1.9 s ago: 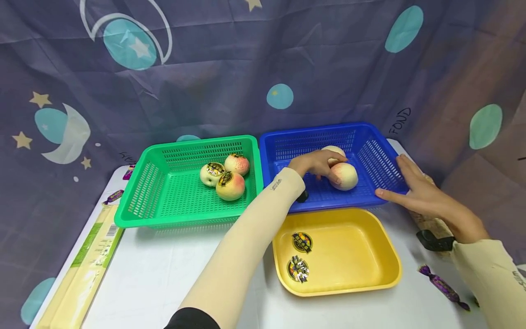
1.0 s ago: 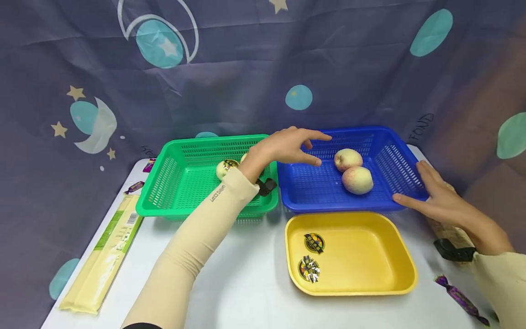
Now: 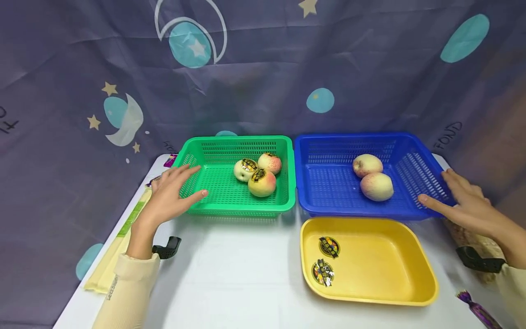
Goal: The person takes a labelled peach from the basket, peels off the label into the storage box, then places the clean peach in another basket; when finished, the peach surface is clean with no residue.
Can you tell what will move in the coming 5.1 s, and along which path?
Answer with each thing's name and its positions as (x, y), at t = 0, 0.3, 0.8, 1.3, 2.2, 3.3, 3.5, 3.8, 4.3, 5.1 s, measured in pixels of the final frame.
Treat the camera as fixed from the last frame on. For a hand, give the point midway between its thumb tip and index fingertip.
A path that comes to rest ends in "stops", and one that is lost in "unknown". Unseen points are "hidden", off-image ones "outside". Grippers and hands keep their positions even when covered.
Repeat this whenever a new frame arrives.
yellow peach with red blush: (261, 183) (261, 183) (261, 183) (261, 183) (261, 185) (254, 195) (252, 193) (248, 180) (246, 179) (253, 231)
round black and gold label: (258, 175) (258, 175) (258, 175) (258, 175) (257, 176) (249, 192) (247, 189) (245, 173) (247, 170) (254, 225)
left hand: (210, 178) (191, 187) (182, 189) stops
right hand: (444, 182) (421, 169) (349, 162) (288, 155) (259, 173) (255, 196) (254, 191) (251, 177) (250, 175) (256, 230)

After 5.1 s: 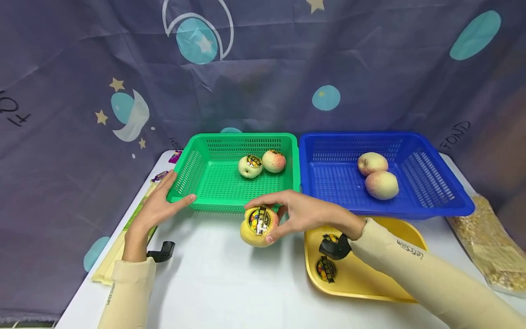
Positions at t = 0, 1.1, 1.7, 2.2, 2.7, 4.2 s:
yellow peach with red blush: (259, 227) (268, 245) (269, 245) (273, 248) stops
round black and gold label: (260, 220) (267, 241) (268, 241) (273, 246) (275, 246) (350, 246)
right hand: (262, 226) (272, 243) (275, 245) (277, 238) (280, 238) (357, 238)

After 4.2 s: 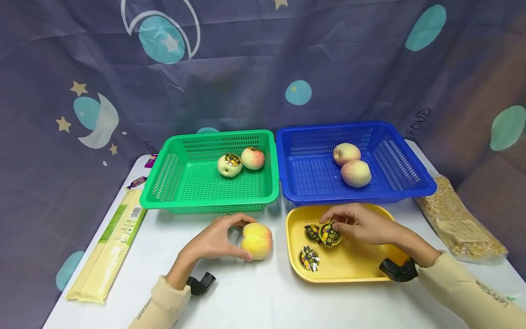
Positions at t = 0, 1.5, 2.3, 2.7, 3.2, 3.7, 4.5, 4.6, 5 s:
yellow peach with red blush: (256, 241) (256, 242) (268, 210) (294, 165) (329, 144) (332, 152) (323, 167) (323, 167) (301, 162)
left hand: (261, 242) (260, 243) (271, 210) (298, 165) (334, 141) (339, 150) (339, 161) (340, 161) (341, 148)
right hand: (335, 226) (371, 215) (410, 173) stops

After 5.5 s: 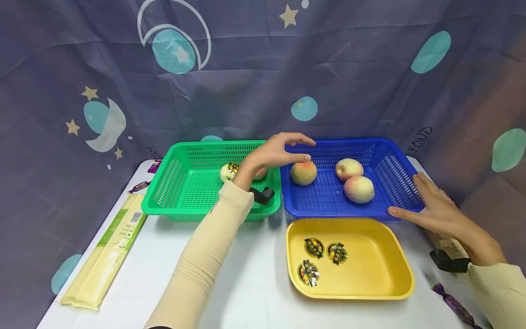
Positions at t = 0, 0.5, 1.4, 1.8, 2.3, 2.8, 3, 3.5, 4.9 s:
left hand: (321, 153) (275, 161) (196, 184) (176, 191) (168, 192) stops
right hand: (414, 191) (414, 191) (414, 190) (414, 188) (401, 179) (361, 174) (338, 173) (282, 167) (238, 165)

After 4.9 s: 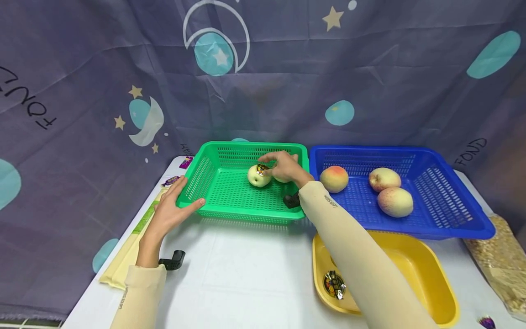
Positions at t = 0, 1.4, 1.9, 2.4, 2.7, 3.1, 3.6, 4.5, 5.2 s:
small pale peach: (259, 175) (255, 179) (255, 180) (253, 170) (263, 171) (277, 188) (282, 222) (281, 253) (282, 254)
round black and gold label: (263, 170) (249, 176) (250, 177) (248, 166) (260, 165) (275, 182) (281, 216) (278, 251) (280, 252)
right hand: (267, 167) (259, 179) (257, 179) (257, 170) (267, 171) (281, 188) (287, 222) (285, 255) (287, 255)

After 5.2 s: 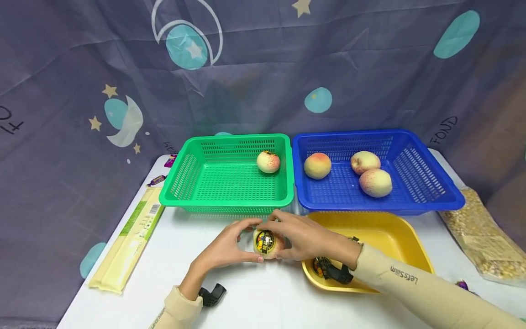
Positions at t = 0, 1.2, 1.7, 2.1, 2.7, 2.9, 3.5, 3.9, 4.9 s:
round black and gold label: (265, 241) (272, 243) (274, 233) (300, 228) (349, 262) (353, 271) stops
right hand: (272, 244) (278, 237) (281, 228) (304, 220) (348, 255) (356, 265) (358, 264) (357, 265) (439, 180)

